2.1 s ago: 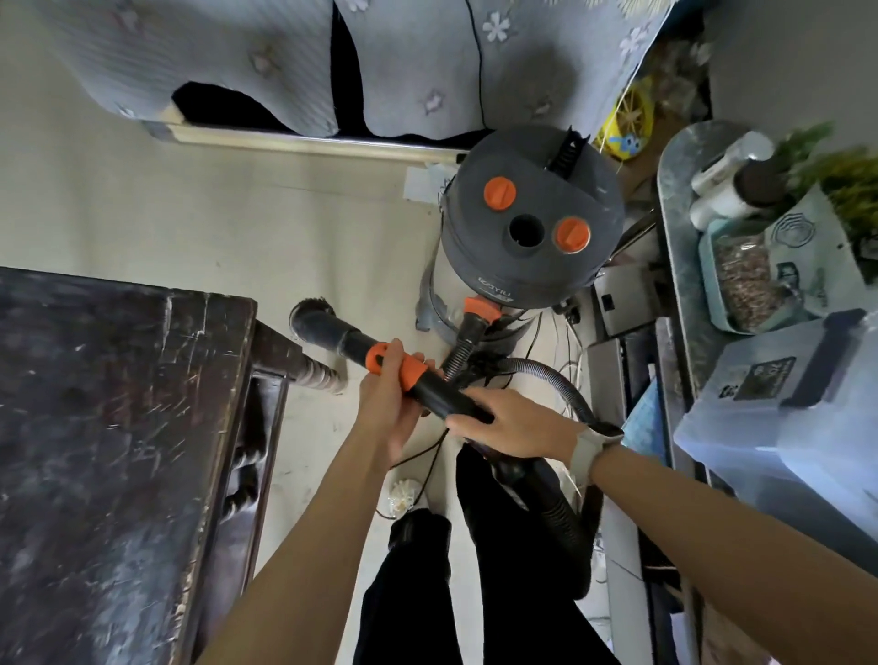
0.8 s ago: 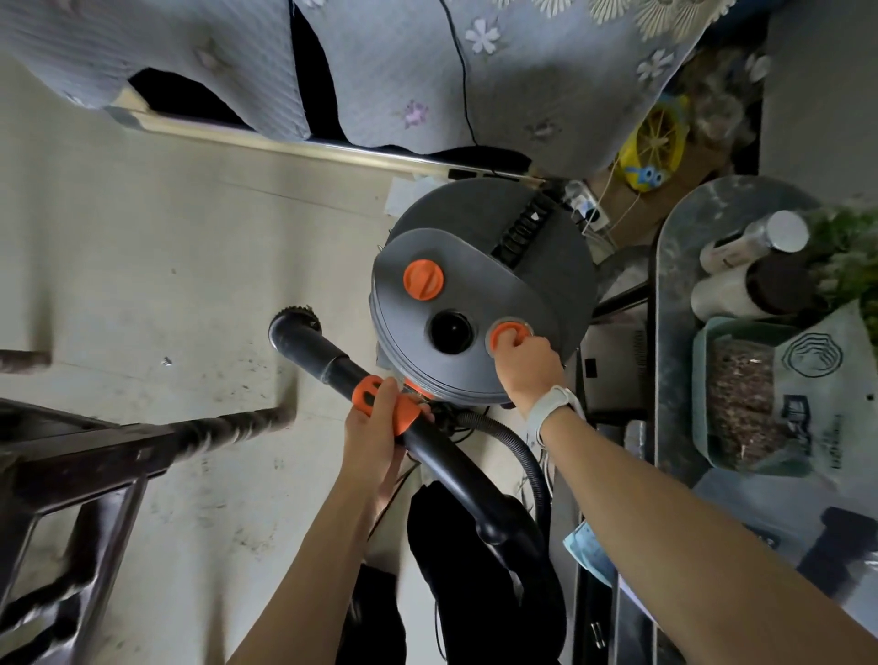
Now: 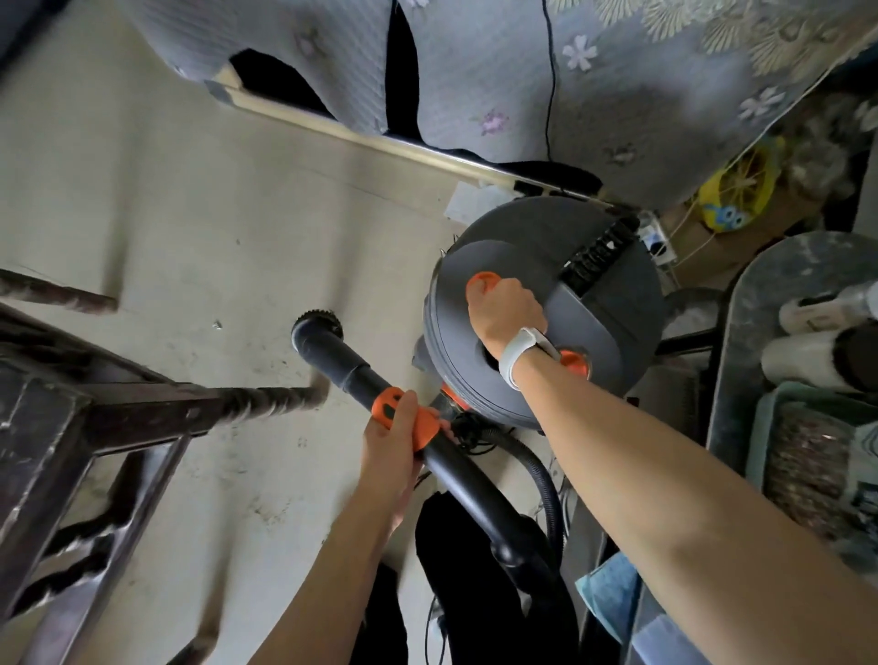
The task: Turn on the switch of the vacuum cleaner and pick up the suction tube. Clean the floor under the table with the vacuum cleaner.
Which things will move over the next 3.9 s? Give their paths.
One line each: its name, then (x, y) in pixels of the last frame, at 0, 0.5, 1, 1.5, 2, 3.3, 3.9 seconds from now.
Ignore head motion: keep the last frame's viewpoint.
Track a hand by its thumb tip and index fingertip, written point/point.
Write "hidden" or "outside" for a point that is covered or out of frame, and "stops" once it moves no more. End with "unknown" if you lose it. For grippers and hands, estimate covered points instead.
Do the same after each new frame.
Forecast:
black vacuum suction tube with orange collar and brush nozzle: (442, 455) (431, 460) (429, 470) (364, 527) (279, 640) (317, 615) (368, 601)
left hand: (416, 395)/(432, 412) (403, 404)/(411, 418) (396, 416)/(407, 426) (316, 495)/(348, 499) outside (298, 623)/(294, 604) (324, 620)/(306, 594)
right hand: (488, 278)/(494, 300) (487, 282)/(479, 309) (436, 375)/(442, 398) (368, 548)/(377, 517) (291, 663)/(297, 645) (308, 632)/(315, 617) (354, 605)/(365, 587)

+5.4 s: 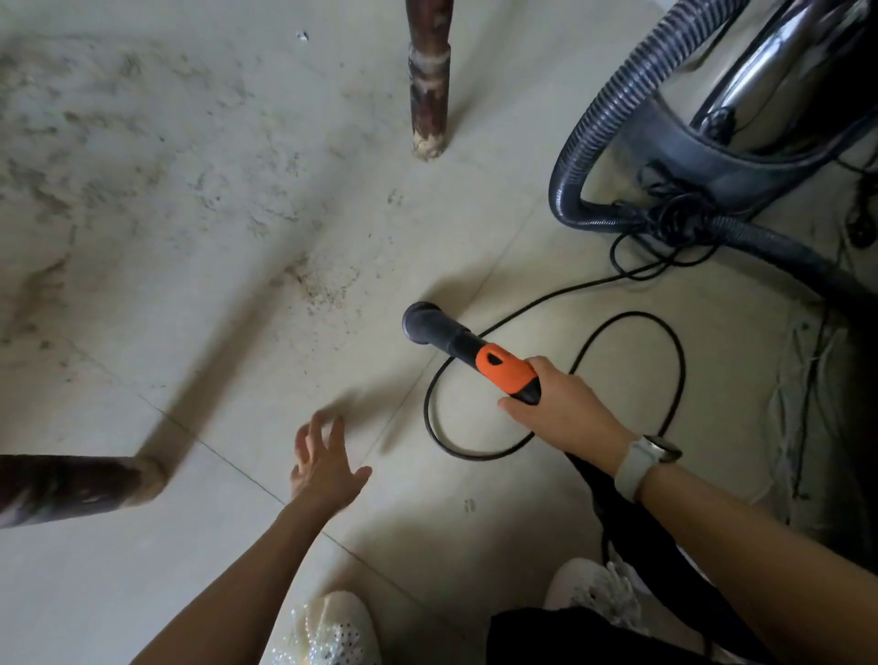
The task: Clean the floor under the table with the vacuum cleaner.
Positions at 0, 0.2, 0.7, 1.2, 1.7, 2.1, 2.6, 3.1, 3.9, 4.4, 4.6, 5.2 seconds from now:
black vacuum suction tube with orange collar and brush nozzle: (525, 388) (534, 395) (501, 318) (480, 251) (483, 218) (468, 217) (502, 211) (465, 286) (453, 332) (439, 397) (447, 391) (421, 420)
left hand: (370, 463)/(336, 412) (375, 457)/(340, 407) (377, 452)/(343, 397) (381, 451)/(344, 390) (380, 450)/(344, 390) (379, 449)/(345, 390) (378, 449)/(345, 388) (372, 450)/(346, 387) (349, 471)/(331, 415) (331, 475)/(317, 425) (330, 476)/(316, 428) (317, 478)/(299, 434)
right hand: (501, 395)/(519, 373) (521, 417)/(538, 384) (490, 339)/(516, 332) (472, 270)/(493, 273) (480, 237)/(505, 231) (468, 235)/(488, 221) (492, 225)/(510, 226) (462, 306)/(479, 306) (451, 358)/(469, 355) (440, 418)/(461, 398) (446, 413)/(465, 395) (424, 441)/(438, 413)

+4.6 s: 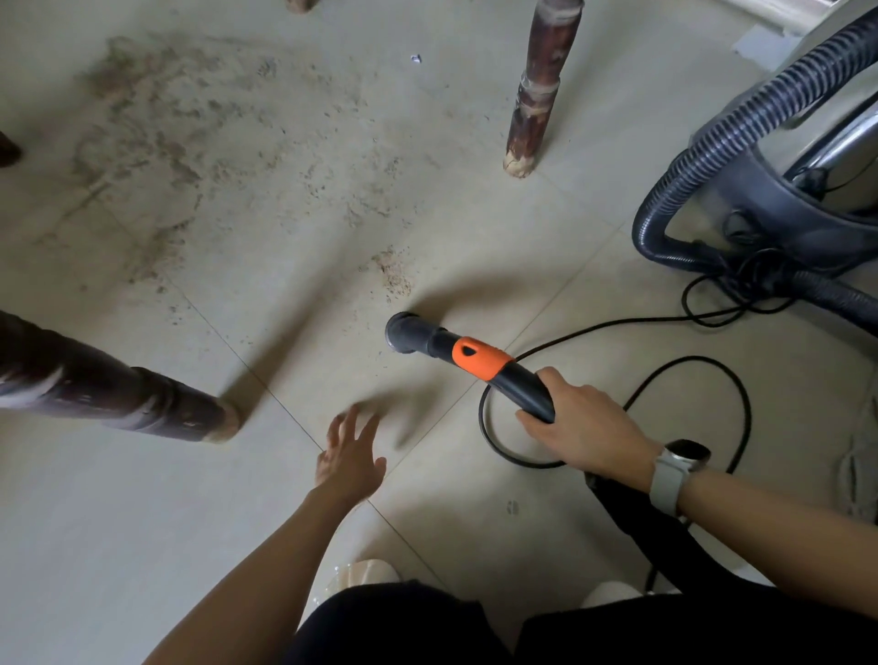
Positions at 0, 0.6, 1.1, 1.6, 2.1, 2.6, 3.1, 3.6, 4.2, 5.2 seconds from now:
black vacuum suction tube with orange collar and brush nozzle: (520, 385) (491, 408) (480, 425) (508, 399) (508, 344) (492, 335) (478, 349) (373, 359) (286, 376) (320, 375)
left hand: (384, 453)/(377, 406) (371, 453)/(361, 410) (363, 455)/(357, 410) (365, 456)/(359, 411) (384, 449)/(368, 399) (399, 451)/(350, 387) (398, 450)/(350, 386) (309, 338)/(339, 344) (250, 343)/(256, 355) (293, 339)/(292, 355)
right hand: (517, 405)/(537, 392) (493, 427)/(508, 405) (483, 444)/(492, 413) (508, 419)/(524, 399) (505, 367)/(527, 359) (486, 355)/(502, 349) (470, 370)/(489, 361) (380, 381)/(397, 362) (311, 412)/(330, 400) (343, 407)/(365, 390)

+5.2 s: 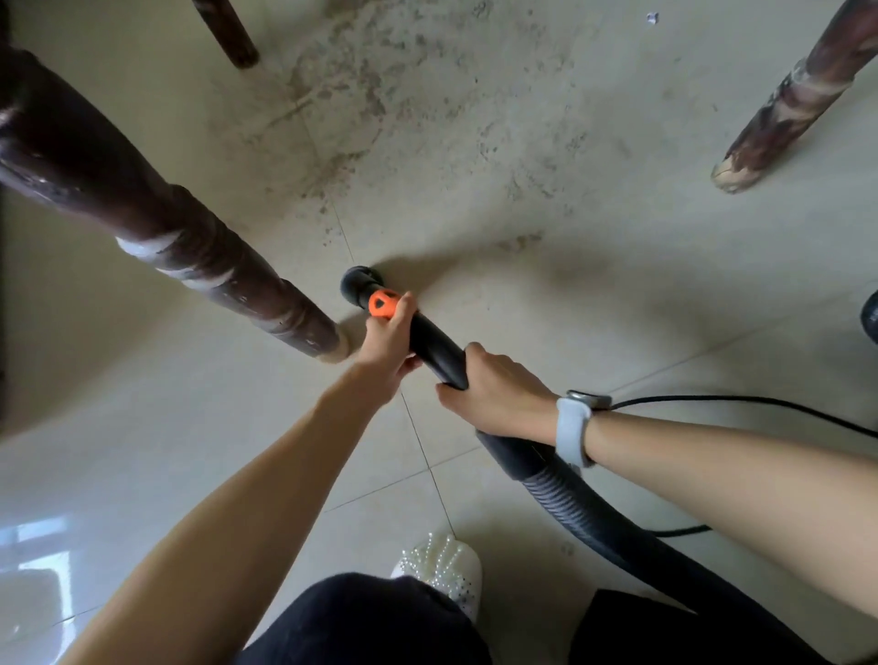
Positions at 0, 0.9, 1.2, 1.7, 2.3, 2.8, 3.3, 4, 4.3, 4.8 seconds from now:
black vacuum suction tube with orange collar and brush nozzle: (431, 344) (485, 389) (482, 374) (540, 427) (544, 403) (536, 373) (563, 321) (608, 322) (631, 382) (716, 352)
left hand: (418, 299)/(412, 313) (469, 344)/(456, 348) (479, 330)/(461, 338) (516, 369)/(501, 380) (521, 348)/(509, 361) (520, 317)/(507, 330) (555, 266)/(555, 288) (607, 270)/(608, 296) (630, 319)/(622, 342) (733, 290)/(706, 313)
right hand: (441, 386)/(468, 377) (494, 433)/(518, 425) (485, 404)/(506, 398) (533, 450)/(568, 456) (536, 423)/(564, 439) (528, 389)/(560, 406) (548, 332)/(576, 350) (592, 333)/(619, 358) (613, 388)/(639, 420) (694, 354)/(708, 387)

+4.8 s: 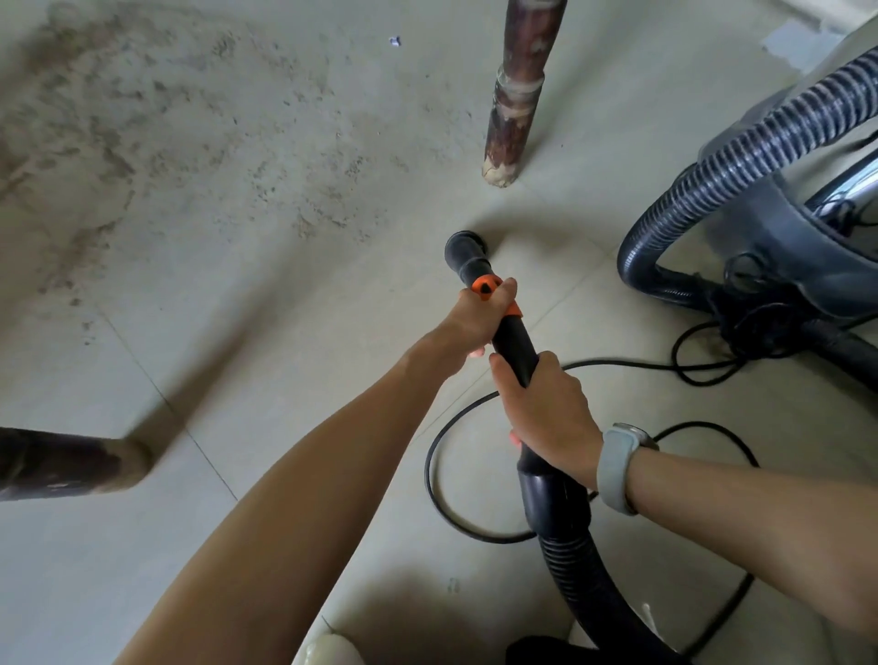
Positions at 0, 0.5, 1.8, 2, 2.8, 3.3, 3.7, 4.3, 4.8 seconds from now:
black vacuum suction tube with orange collar and brush nozzle: (512, 341) (448, 286) (359, 316) (355, 288) (326, 307) (409, 278) (382, 251) (345, 245) (326, 254)
left hand: (508, 280)/(500, 305) (444, 232)/(445, 258) (325, 264)/(336, 279) (335, 245)/(342, 267) (299, 275)/(301, 284) (384, 237)/(386, 253) (358, 209)/(355, 226) (316, 201)/(306, 217) (293, 212)/(283, 227)
right hand: (489, 353)/(515, 377) (433, 299)/(451, 322) (348, 353)/(380, 358) (349, 320)/(385, 336) (329, 336)/(368, 358) (397, 298)/(431, 311) (369, 273)/(393, 295) (326, 266)/(348, 282) (306, 274)/(329, 294)

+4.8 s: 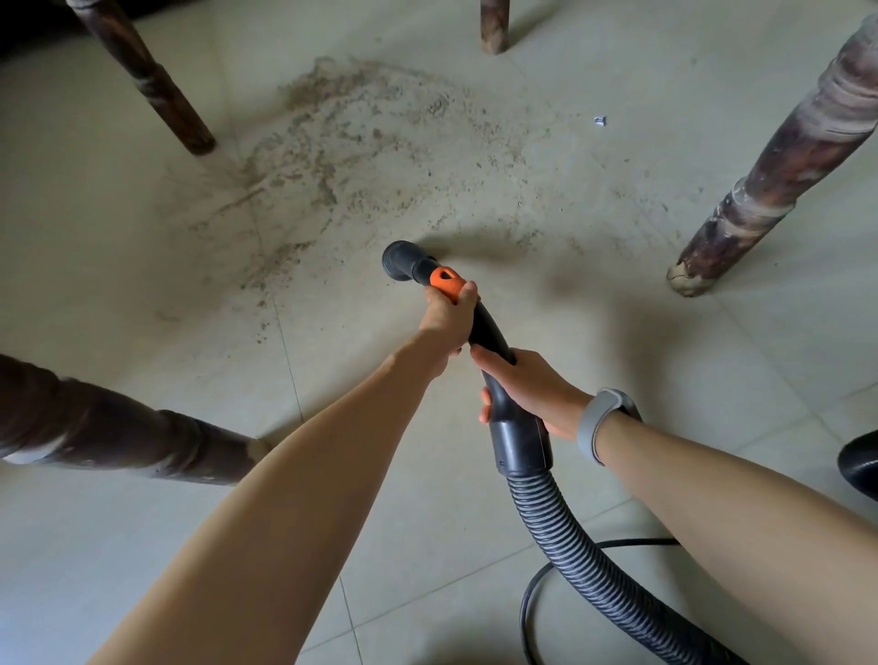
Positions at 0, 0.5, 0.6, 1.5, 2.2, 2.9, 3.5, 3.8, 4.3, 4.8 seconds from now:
black vacuum suction tube with orange collar and brush nozzle: (486, 333) (465, 361) (454, 367) (338, 380) (327, 390) (323, 397) (327, 378) (259, 362) (261, 371) (230, 342)
left hand: (467, 284)/(449, 290) (443, 308)/(419, 308) (427, 315)/(406, 316) (306, 339)/(319, 344) (276, 350)/(283, 357) (256, 354)/(249, 375) (265, 343)/(270, 352) (206, 318)/(207, 335) (182, 322)/(185, 334) (157, 304)/(142, 323)
right hand: (465, 354)/(480, 379) (441, 384)/(460, 410) (428, 392)/(449, 417) (307, 402)/(339, 429) (356, 463)/(371, 443) (328, 441)/(350, 437) (339, 422)/(366, 395) (263, 402)/(297, 376) (325, 447)/(345, 428) (270, 392)/(297, 379)

